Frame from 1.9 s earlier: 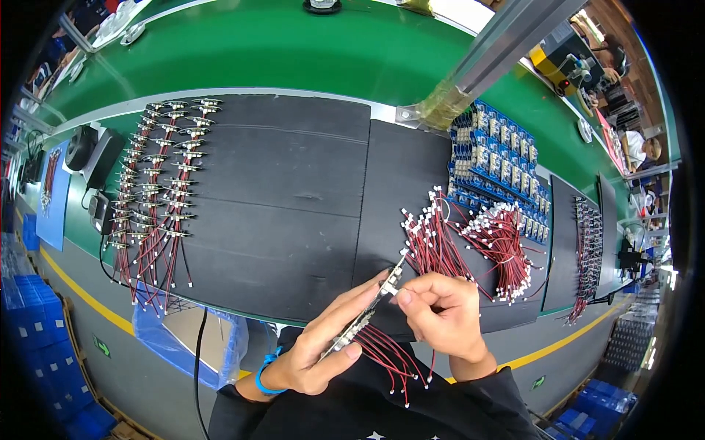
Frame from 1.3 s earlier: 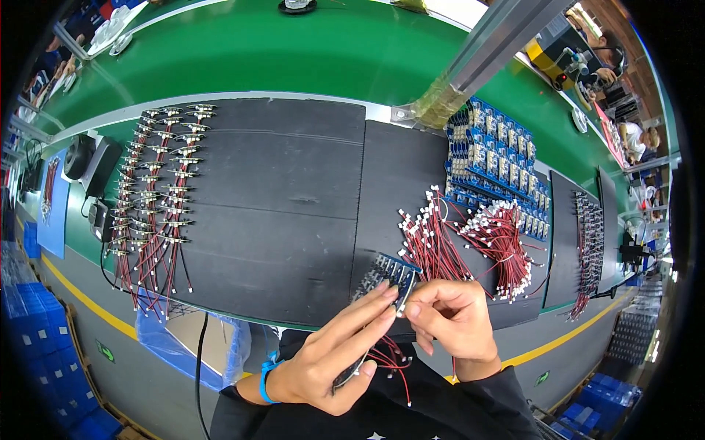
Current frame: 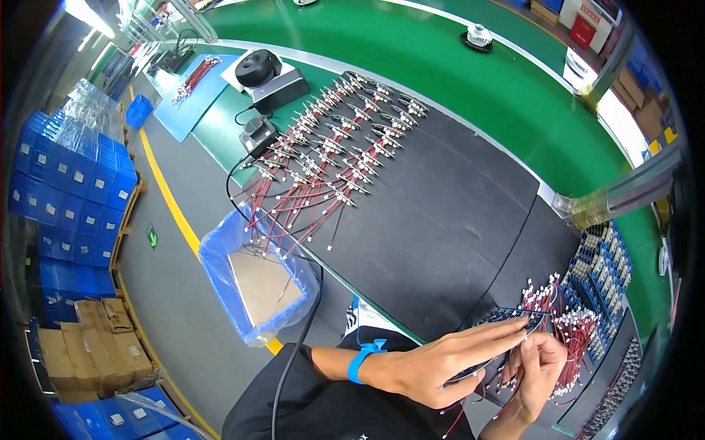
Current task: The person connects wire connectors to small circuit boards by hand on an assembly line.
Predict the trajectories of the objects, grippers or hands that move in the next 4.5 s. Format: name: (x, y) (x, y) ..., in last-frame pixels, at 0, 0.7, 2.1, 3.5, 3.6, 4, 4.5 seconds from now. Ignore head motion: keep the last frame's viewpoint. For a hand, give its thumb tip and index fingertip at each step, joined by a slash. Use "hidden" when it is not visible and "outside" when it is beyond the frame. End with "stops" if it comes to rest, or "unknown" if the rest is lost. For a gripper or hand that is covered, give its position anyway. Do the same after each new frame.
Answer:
blue circuit board panel with red wires: (498, 326) (476, 315) (475, 323) (478, 320) (478, 321) (475, 326) (482, 322)
red wire with white connectors: (515, 387) (515, 352) (518, 364) stops
red wire with white connectors: hidden (528, 327) (501, 331) (504, 329) (504, 330) (506, 337) (511, 340)
left hand: (476, 372)/(522, 331) (455, 341)/(474, 298) (457, 351)/(481, 308) (453, 345)/(471, 305) (454, 346)/(471, 306) (460, 349)/(475, 314) (457, 342)/(467, 305)
right hand: (530, 340)/(520, 348) (535, 314)/(544, 308) (491, 330)/(495, 326) (493, 325)/(491, 325) (493, 327)/(494, 326) (491, 329)/(494, 327) (489, 335)/(498, 330)

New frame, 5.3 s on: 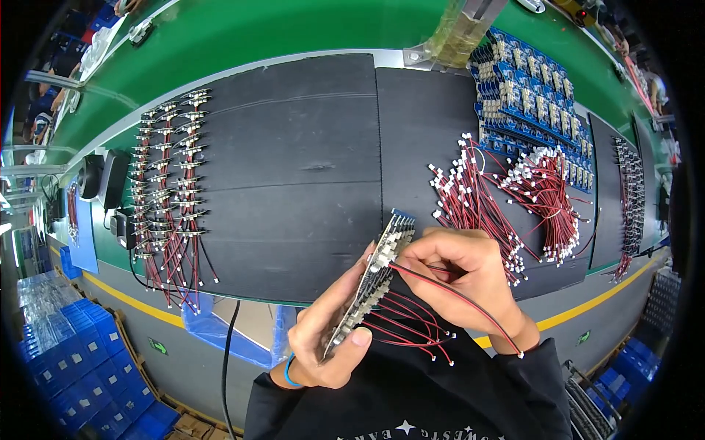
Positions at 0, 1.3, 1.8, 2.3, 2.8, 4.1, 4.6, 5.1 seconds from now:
blue circuit board panel with red wires: (370, 284) (370, 279) (378, 275) (369, 270) (362, 264) (384, 279) stops
red wire with white connectors: (466, 298) (471, 294) (459, 290) (453, 288) (443, 287) (469, 294) (465, 286) (473, 290)
red wire with white connectors: hidden hidden hidden (461, 217) (474, 224) (447, 298) (441, 284) (445, 292)
left hand: (364, 331)/(350, 267) (321, 343)/(347, 273) (339, 334)/(348, 271) (317, 321)/(332, 260) (303, 314)/(317, 254) (350, 338)/(363, 270) (354, 341)/(361, 266) (359, 335)/(366, 271)
right hand: (404, 276)/(407, 264) (394, 270)/(402, 272) (458, 201)/(456, 204) (449, 194)/(453, 188) (465, 205)/(469, 173) (414, 254)/(412, 257) (414, 258)/(412, 258) (408, 248)/(404, 255)

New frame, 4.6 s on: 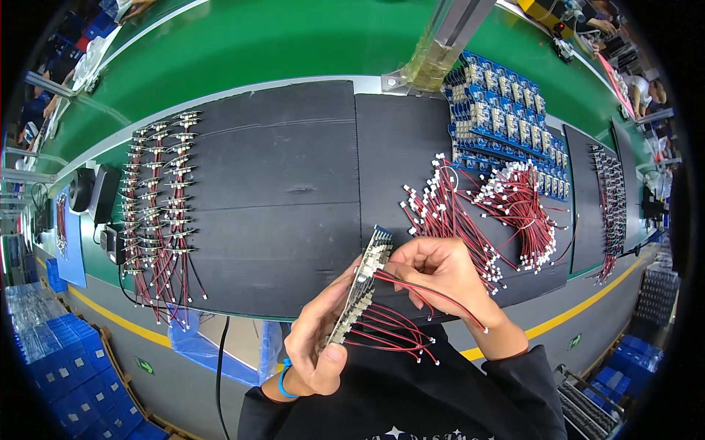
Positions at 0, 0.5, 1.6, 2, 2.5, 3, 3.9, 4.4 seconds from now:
blue circuit board panel with red wires: (360, 288) (365, 288) (353, 275) (342, 280) (360, 271) (357, 277) (357, 280) (363, 276)
red wire with white connectors: (438, 294) (448, 298) (428, 288) (405, 297) (429, 294) (432, 294) (435, 294) (440, 294)
red wire with white connectors: hidden hidden (468, 221) (495, 199) (456, 285) (420, 297) (424, 303) (426, 295)
left hand: (337, 347)/(341, 280) (342, 343)/(347, 285) (320, 330)/(324, 267) (284, 328)/(299, 267) (311, 322)/(320, 263) (323, 328)/(329, 266) (327, 326)/(341, 268) (334, 326)/(345, 267)
right hand: (391, 271)/(390, 272) (385, 262)/(382, 269) (449, 201)/(456, 191) (473, 163)/(487, 156) (433, 250)/(429, 255) (396, 264)/(390, 269) (395, 265)/(398, 262) (395, 271)/(399, 269)

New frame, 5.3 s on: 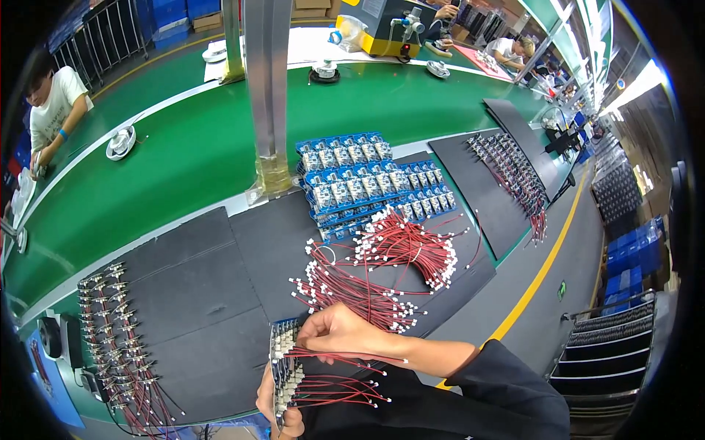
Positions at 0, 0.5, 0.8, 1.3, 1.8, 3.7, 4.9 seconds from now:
blue circuit board panel with red wires: (285, 366) (287, 370) (281, 360) (271, 358) (272, 357) (281, 358) (269, 349)
red wire with white connectors: (347, 355) (349, 354) (348, 351) (334, 345) (341, 340) (343, 338) hidden
red wire with white connectors: hidden hidden (364, 283) (338, 325) (334, 349) (338, 341) (333, 324)
left hand: (295, 403)/(275, 351) (303, 403)/(275, 354) (291, 395)/(282, 374) (285, 388)/(261, 369) (290, 387)/(286, 371) (298, 376)/(271, 345) (293, 380)/(270, 364)
right hand: (303, 346)/(298, 347) (325, 303)/(322, 301) (350, 280)/(352, 276) (329, 318)/(324, 313) (313, 337)/(307, 332) (303, 331)/(310, 335) (373, 267)/(401, 220)

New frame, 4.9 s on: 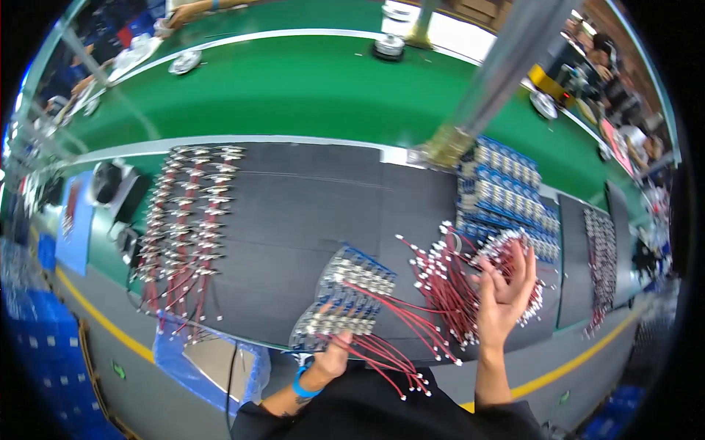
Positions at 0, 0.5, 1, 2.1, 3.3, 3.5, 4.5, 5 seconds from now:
blue circuit board panel with red wires: (346, 299) (336, 306) (344, 305) (350, 301) (357, 299) (361, 297) (305, 280) (326, 180)
blue circuit board strip with red wires: hidden hidden hidden hidden hidden hidden (399, 269) (391, 192)
red wire with white connectors: hidden (466, 289) (444, 315) (421, 321) hidden hidden hidden hidden
left hand: (348, 339)/(338, 314) (337, 340)/(325, 312) (341, 340)/(334, 309) (350, 337)/(357, 321) (312, 289)/(347, 283) (308, 282)/(351, 278) (275, 256)/(301, 256) (319, 182)/(306, 164)
right hand: (491, 275)/(532, 248) (462, 271)/(458, 251) (425, 286)/(422, 286) (399, 303)/(393, 307) (408, 277)/(394, 274) (409, 269)/(397, 282) (420, 236)/(404, 252) (420, 190)/(421, 191)

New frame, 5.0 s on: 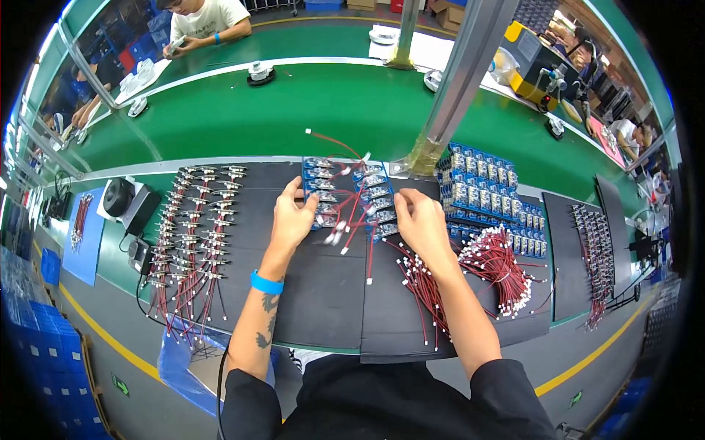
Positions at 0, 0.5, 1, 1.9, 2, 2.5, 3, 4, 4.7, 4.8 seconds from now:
blue circuit board panel without wires: (528, 233) (528, 233) (531, 227) (389, 327) (376, 325) (358, 316) (365, 315) (333, 308) (379, 321) (379, 322)
red wire with white connectors: hidden hidden hidden hidden hidden (459, 287) (436, 329) (418, 321) (378, 346) (379, 344)
left hand: (313, 195)/(302, 181) (331, 308)/(339, 300) outside (337, 333)/(360, 319) (339, 341)/(351, 323) (346, 356)/(349, 317) (365, 358)/(358, 314) (320, 349)/(312, 306) (368, 371)/(359, 322) (369, 371)/(357, 318)
right hand: (400, 196)/(403, 198) (547, 244)/(558, 245) (555, 232)/(554, 233) (419, 312)/(419, 298) (429, 291)/(433, 277) (453, 275)/(457, 273) (418, 324)/(421, 314) (403, 317)/(406, 310) (366, 344)/(373, 341) (369, 347)/(374, 340)

